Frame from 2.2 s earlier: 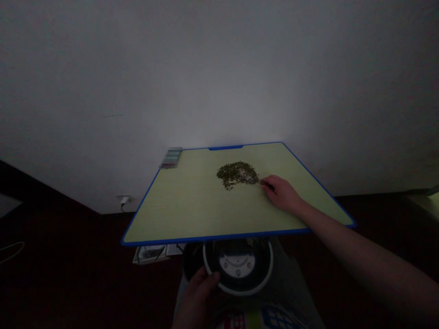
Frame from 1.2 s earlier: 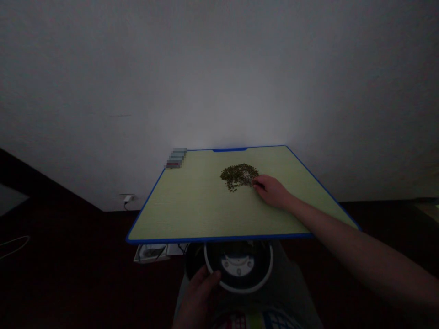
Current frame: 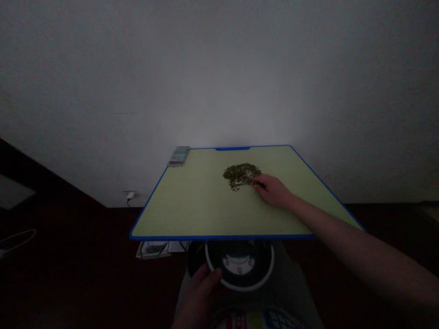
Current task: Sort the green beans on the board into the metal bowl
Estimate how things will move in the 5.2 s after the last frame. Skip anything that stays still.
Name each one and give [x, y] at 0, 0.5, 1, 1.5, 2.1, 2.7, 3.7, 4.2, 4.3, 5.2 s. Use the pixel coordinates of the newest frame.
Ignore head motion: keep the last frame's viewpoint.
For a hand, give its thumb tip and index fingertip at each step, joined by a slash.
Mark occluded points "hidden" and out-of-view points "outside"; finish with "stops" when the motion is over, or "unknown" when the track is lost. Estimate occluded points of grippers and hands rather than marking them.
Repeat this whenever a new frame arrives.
clear plastic protractor: [251, 183] [250, 182] [250, 184] [248, 186] [247, 185] [244, 186] [241, 190] [239, 195] [238, 196] [235, 220]
right hand: [256, 185]/[253, 187] [256, 185]/[252, 188] [256, 187]/[252, 189] [254, 188]/[251, 190] [253, 188]/[250, 191] [250, 188]/[246, 191] [249, 193]/[244, 194] [247, 199]/[246, 201] [247, 202]/[246, 203] [245, 222]/[242, 219]

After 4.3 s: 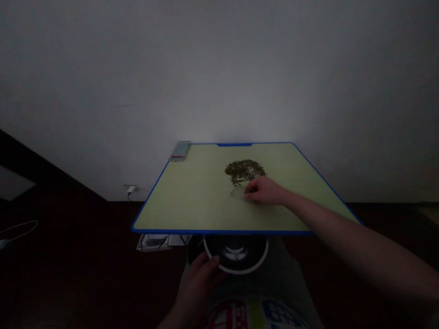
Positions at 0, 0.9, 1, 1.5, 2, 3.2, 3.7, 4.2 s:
clear plastic protractor: [239, 192] [236, 215] [235, 217] [235, 225] [233, 214] [236, 227] [264, 191] [274, 176]
metal bowl: [235, 248] [234, 248] [234, 248] [234, 248] [234, 248] [233, 247] [258, 251] [283, 247]
left hand: [219, 255]/[221, 247] [220, 255]/[221, 246] [221, 255]/[222, 247] [220, 255]/[222, 248] [220, 254]/[222, 246] [220, 254]/[222, 246] [239, 255]/[242, 249] [264, 249]/[261, 237]
right hand: [249, 198]/[247, 199] [247, 217]/[243, 214] [247, 220]/[243, 217] [247, 227]/[240, 223] [243, 217]/[236, 211] [246, 230]/[234, 224] [270, 197]/[264, 191] [278, 180]/[276, 175]

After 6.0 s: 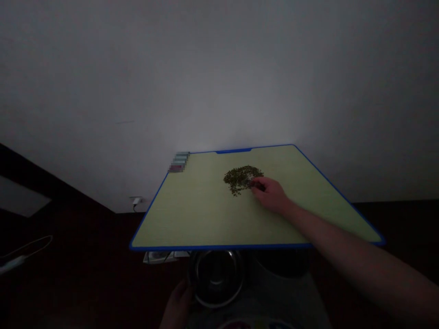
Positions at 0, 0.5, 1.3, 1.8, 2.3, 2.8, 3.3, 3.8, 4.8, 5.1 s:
metal bowl: [217, 275] [219, 264] [222, 274] [221, 274] [220, 275] [221, 277] [220, 276] [219, 278] stops
left hand: [196, 279]/[196, 281] [199, 273]/[200, 268] [202, 273]/[203, 269] [201, 275]/[203, 269] [203, 274]/[204, 269] stops

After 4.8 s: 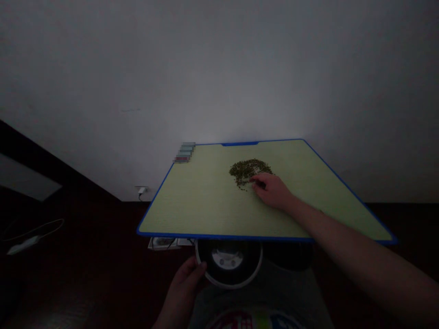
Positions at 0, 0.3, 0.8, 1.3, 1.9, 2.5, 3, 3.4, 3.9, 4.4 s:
clear plastic protractor: [250, 182] [250, 181] [249, 182] [250, 183] [248, 181] [247, 180] [246, 180] [244, 182] [237, 183] [235, 197]
right hand: [255, 185]/[249, 182] [254, 185]/[248, 182] [255, 186]/[249, 183] [254, 187]/[248, 184] [252, 185]/[247, 181] [252, 183]/[247, 179] [251, 184]/[245, 180] [250, 184]/[243, 181] [244, 184]/[240, 184] [243, 197]/[243, 197]

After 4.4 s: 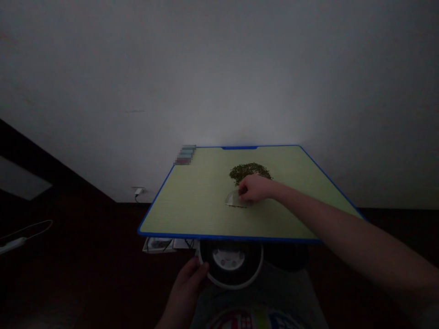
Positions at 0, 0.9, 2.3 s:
clear plastic protractor: [235, 199] [229, 226] [247, 233]
metal bowl: [230, 259] [233, 259] [241, 260]
left hand: [212, 261]/[211, 259] [214, 263]/[214, 264] [222, 264]/[222, 265]
right hand: [243, 199]/[243, 200] [236, 226]/[239, 228] [258, 237]/[261, 239]

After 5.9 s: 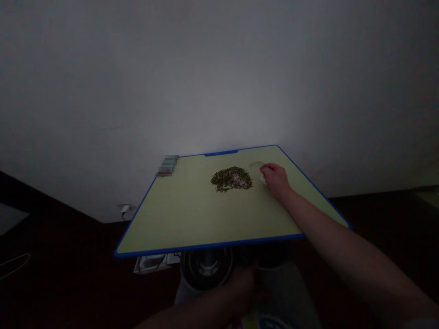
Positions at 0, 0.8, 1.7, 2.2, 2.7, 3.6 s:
clear plastic protractor: [258, 170] [216, 188] [234, 184] [243, 181] [236, 177] [231, 180]
metal bowl: [266, 251] [252, 276] [239, 273] [239, 273] [236, 273] [236, 271]
left hand: [255, 258]/[261, 265] [236, 281]/[238, 278] [221, 276]/[223, 273] stops
right hand: [262, 169]/[259, 170] [219, 192]/[220, 196] [240, 188]/[240, 192] [249, 184]/[248, 187] [241, 179]/[239, 181] [234, 183]/[230, 185]

